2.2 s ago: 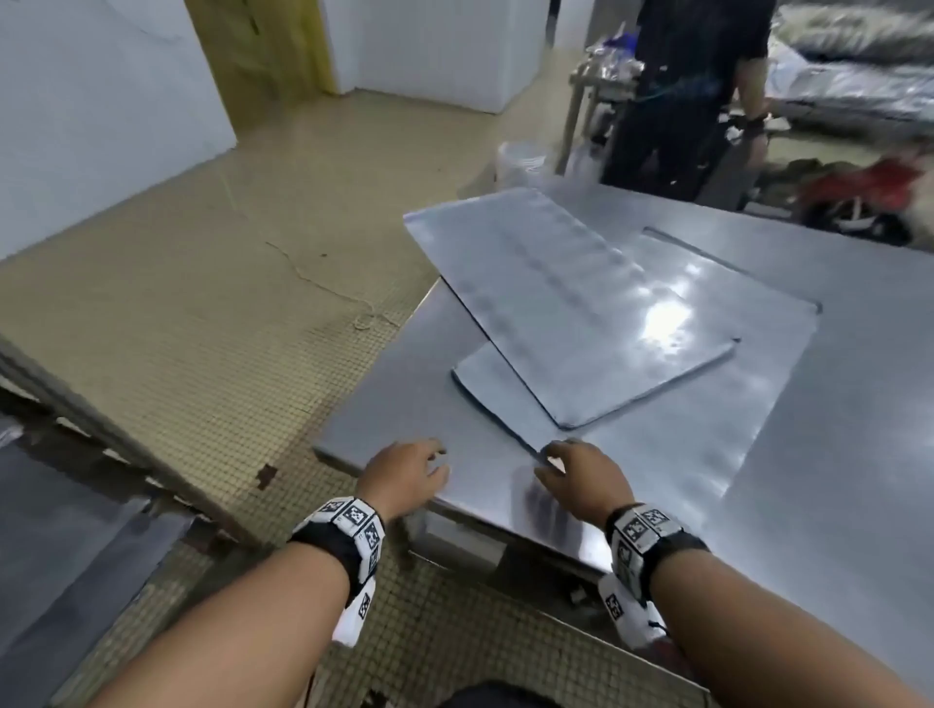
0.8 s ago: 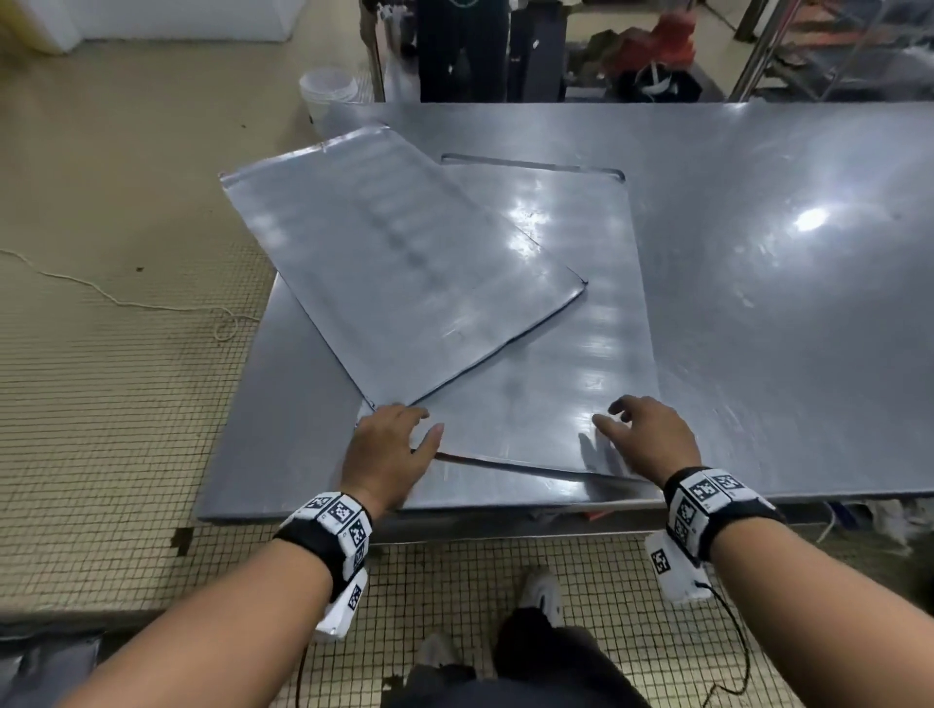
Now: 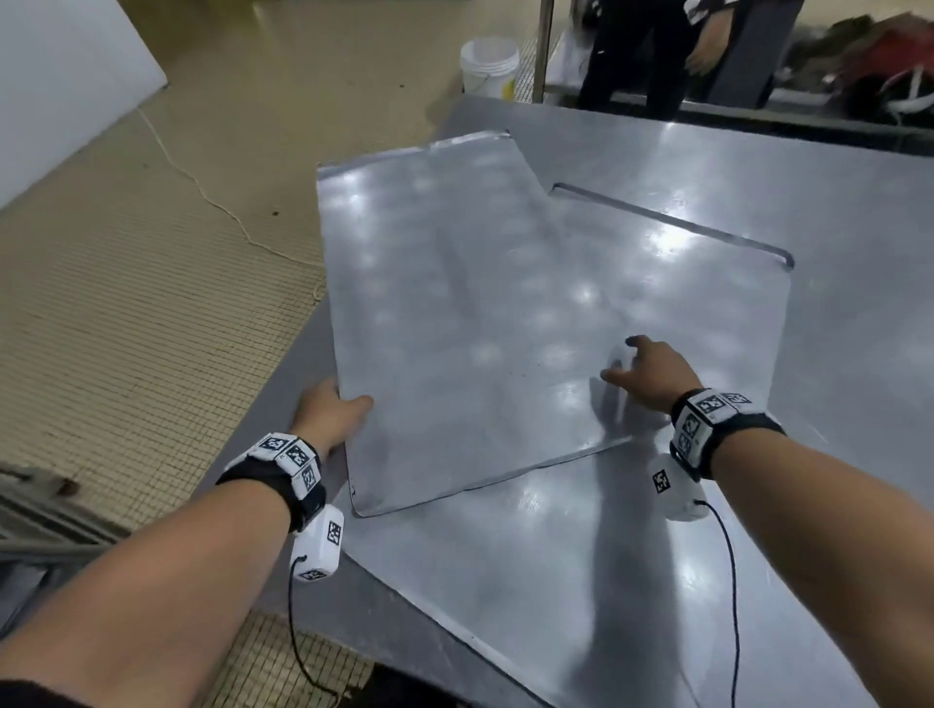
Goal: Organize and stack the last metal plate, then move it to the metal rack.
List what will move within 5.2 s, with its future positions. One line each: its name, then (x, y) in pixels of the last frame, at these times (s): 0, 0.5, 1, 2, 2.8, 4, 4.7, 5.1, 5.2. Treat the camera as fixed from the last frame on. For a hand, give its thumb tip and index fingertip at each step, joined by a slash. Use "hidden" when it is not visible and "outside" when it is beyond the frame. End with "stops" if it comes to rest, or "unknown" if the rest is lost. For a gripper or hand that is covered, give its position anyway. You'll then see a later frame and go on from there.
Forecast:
flat metal baking tray: (460, 321) (459, 320) (463, 330) (578, 341) (618, 381) (684, 375) (708, 414) (695, 457) (689, 469)
flat metal baking tray: (620, 496) (620, 496) (620, 496) (620, 496) (620, 496) (620, 496) (608, 627) (586, 642) (584, 652)
left hand: (371, 401)/(363, 403) (361, 325)/(353, 326) (358, 310)/(351, 301) (482, 265)/(482, 244) (494, 316)/(492, 316) (548, 434)/(535, 394) (520, 642)/(519, 550) (489, 634)/(476, 604) (482, 630)/(464, 607)
right hand: (600, 373)/(628, 342) (577, 317)/(606, 291) (563, 286)/(589, 263) (703, 394)/(748, 371) (736, 480)/(763, 484) (823, 481)/(843, 451) outside/(743, 644) outside/(726, 688) outside/(723, 702)

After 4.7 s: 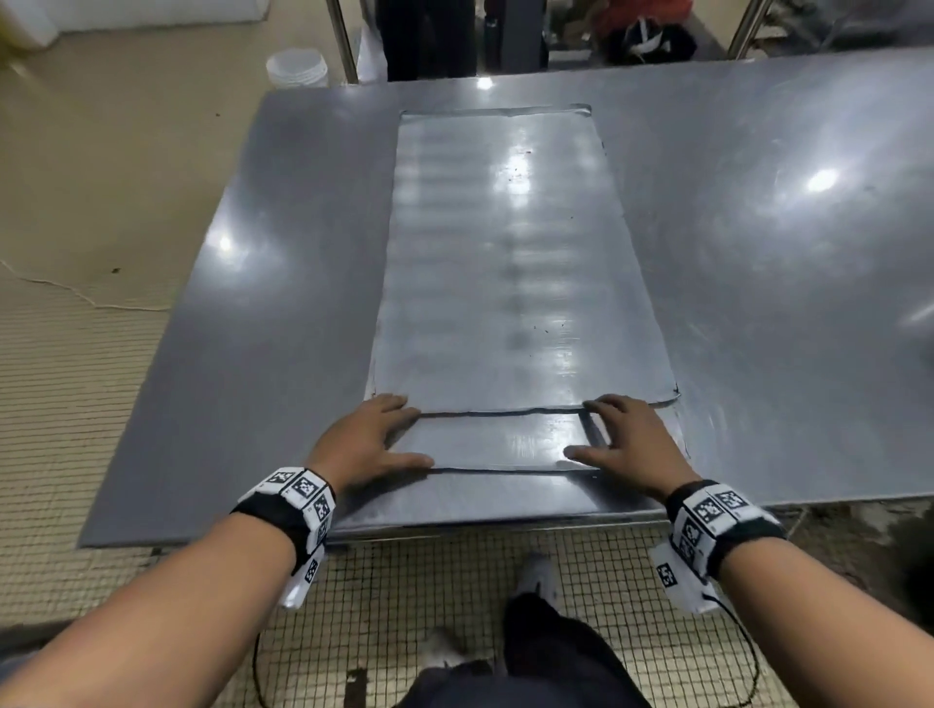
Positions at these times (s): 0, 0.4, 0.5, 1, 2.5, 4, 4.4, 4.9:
flat metal baking tray: (511, 251) (509, 286) (508, 296) (507, 302) (560, 426) (552, 435) (565, 452) (601, 453)
flat metal baking tray: (504, 442) (491, 457) (492, 465) (499, 470) hidden hidden hidden hidden
left hand: (429, 459)/(416, 409) (405, 466)/(392, 454) (399, 466)/(383, 461) (408, 474)/(385, 477) (462, 666)/(397, 572) (422, 562)/(386, 545) (438, 592)/(402, 575) (481, 594)/(447, 589)
right hand: (566, 450)/(586, 403) (566, 463)/(583, 434) (567, 466)/(583, 443) (584, 476)/(593, 447) (720, 616)/(744, 492) (720, 576)/(736, 553) (737, 577)/(749, 560) (776, 542)/(778, 528)

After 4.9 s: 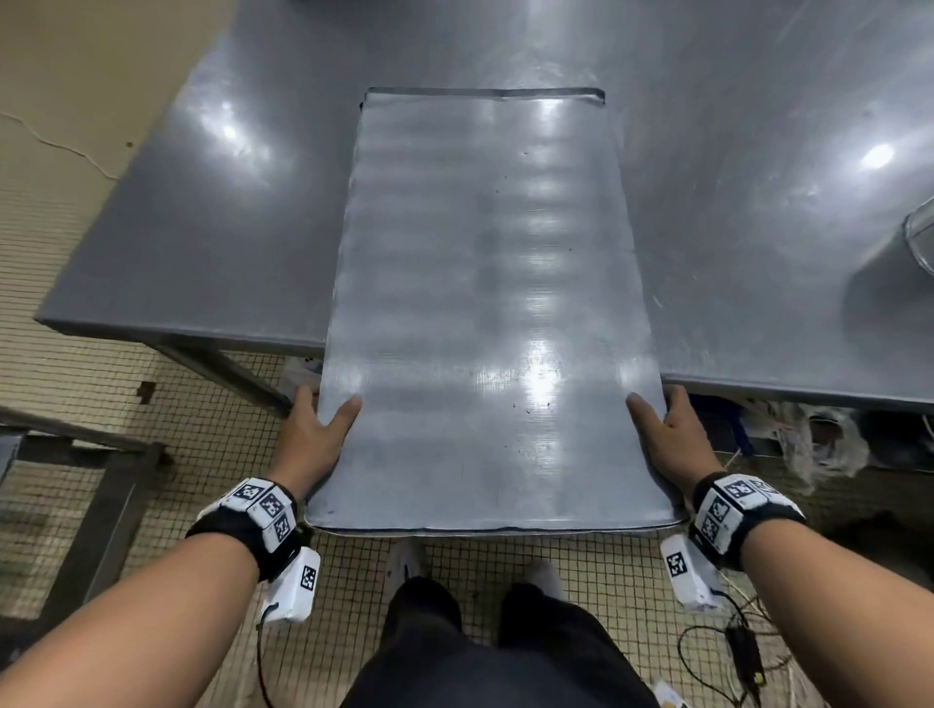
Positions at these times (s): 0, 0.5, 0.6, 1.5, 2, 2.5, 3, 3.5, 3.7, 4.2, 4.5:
flat metal baking tray: (489, 295) (491, 298) (492, 299) (319, 47) hidden hidden hidden outside outside outside outside
left hand: (358, 395)/(334, 391) (360, 389)/(341, 396) (357, 390)/(338, 396) (110, 298)/(85, 315) unknown
right hand: (631, 395)/(644, 392) (642, 391)/(652, 387) (644, 393)/(653, 388) (630, 184)/(640, 182) outside outside outside outside/(20, 367) outside outside outside

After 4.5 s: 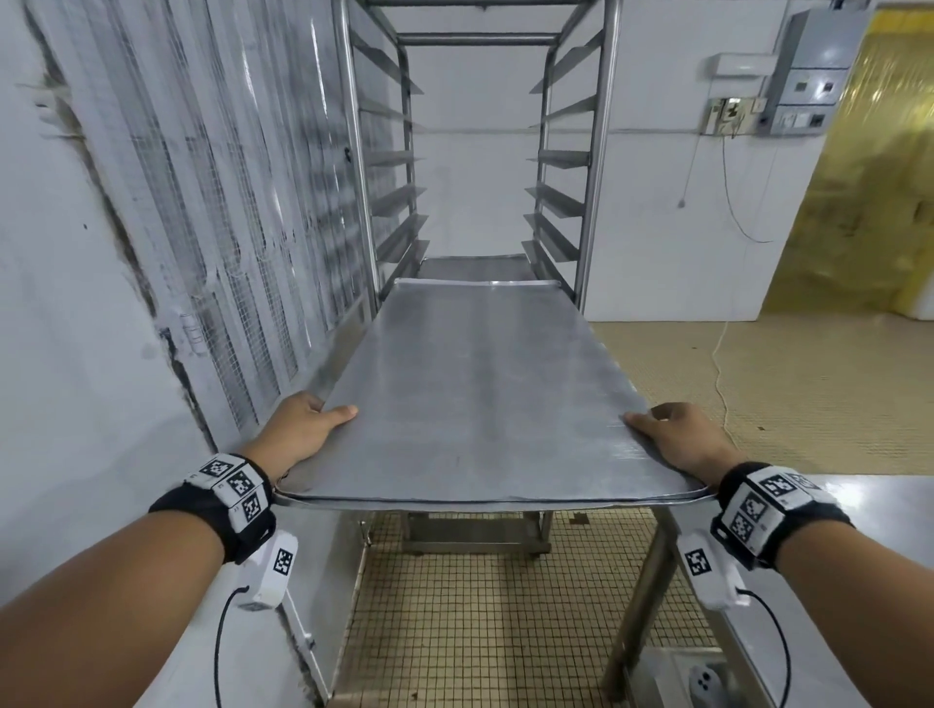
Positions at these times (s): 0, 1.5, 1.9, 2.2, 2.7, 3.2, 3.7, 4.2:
flat metal baking tray: (485, 374) (472, 316) (472, 308) (472, 304) (465, 299) (465, 296) (469, 287) (473, 276)
left hand: (357, 406)/(340, 425) (385, 341)/(368, 343) (389, 332)/(375, 336) (388, 332)/(381, 339) (420, 344)/(400, 324) (436, 372)/(433, 351) (438, 351)/(433, 341) (444, 334)/(439, 327)
right hand: (629, 413)/(644, 442) (562, 348)/(581, 355) (558, 333)/(577, 329) (496, 357)/(509, 339) (486, 380)/(496, 366) (486, 370)/(504, 358) (496, 350)/(504, 344) (501, 332)/(505, 327)

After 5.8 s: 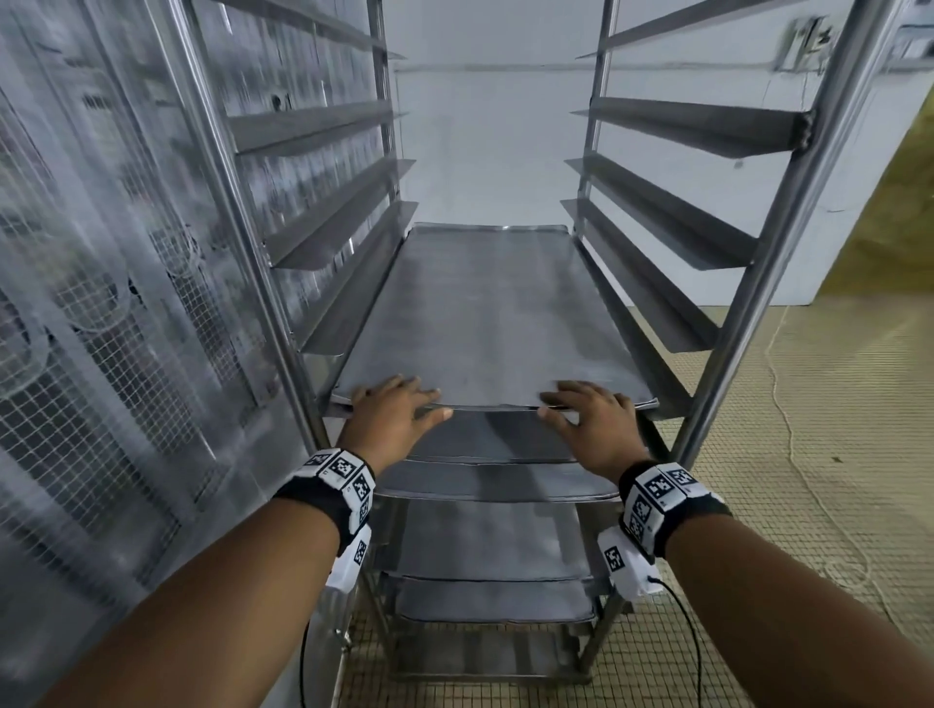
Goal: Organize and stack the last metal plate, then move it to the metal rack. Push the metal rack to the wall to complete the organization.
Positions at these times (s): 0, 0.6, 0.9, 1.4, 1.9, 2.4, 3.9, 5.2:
tall wheeled metal tray rack: (493, 307) (493, 307) (493, 307) (498, 244) (501, 243) (502, 229) (476, 192) (479, 169)
left hand: (447, 409)/(438, 388) (449, 403)/(426, 385) (345, 251)/(329, 267) (227, 130)/(184, 113) (239, 121)/(210, 129) (290, 124)/(261, 126) (327, 109)/(310, 111) (385, 105)/(367, 104)
right hand: (541, 408)/(541, 396) (550, 387)/(553, 386) (698, 234)/(695, 251) (810, 143)/(813, 170) (796, 145)/(800, 174) (753, 136)/(758, 164) (623, 123)/(632, 142) (589, 115)/(595, 126)

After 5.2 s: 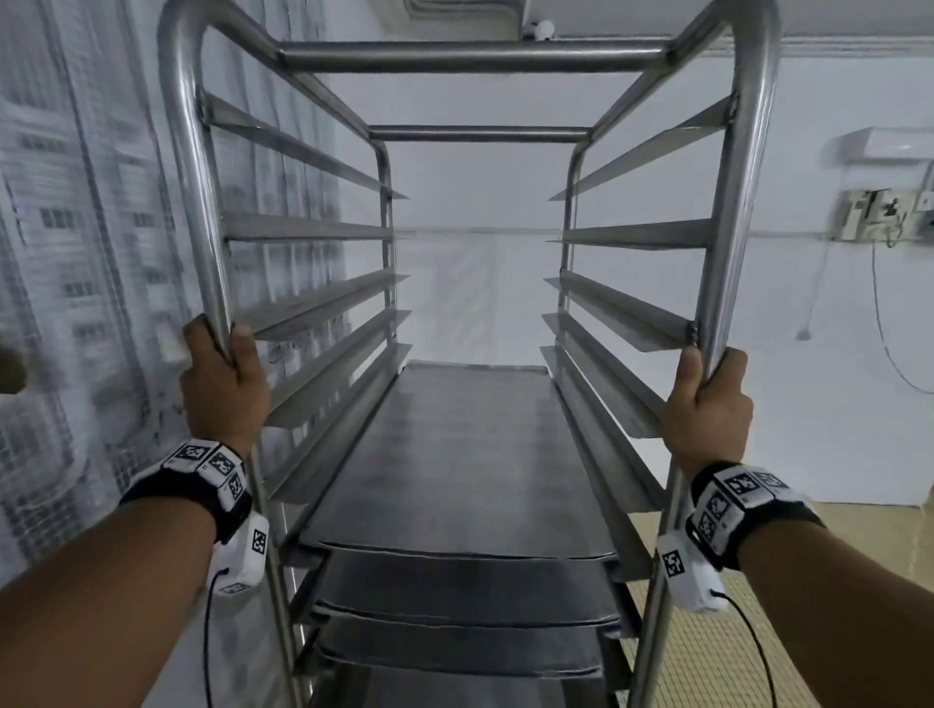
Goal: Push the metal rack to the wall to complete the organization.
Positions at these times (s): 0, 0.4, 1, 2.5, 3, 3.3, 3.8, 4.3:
tall wheeled metal tray rack: (470, 380) (473, 355) (456, 321) (476, 291) stops
left hand: (234, 327)/(206, 319) (292, 310)/(273, 307) (334, 292)/(319, 290) (391, 270)/(380, 272) (396, 270)/(387, 271) stops
right hand: (700, 355)/(711, 374) (659, 330)/(671, 346) (601, 307)/(609, 321) (559, 282)/(565, 291) (555, 280)/(563, 289) (553, 279)/(560, 287) stops

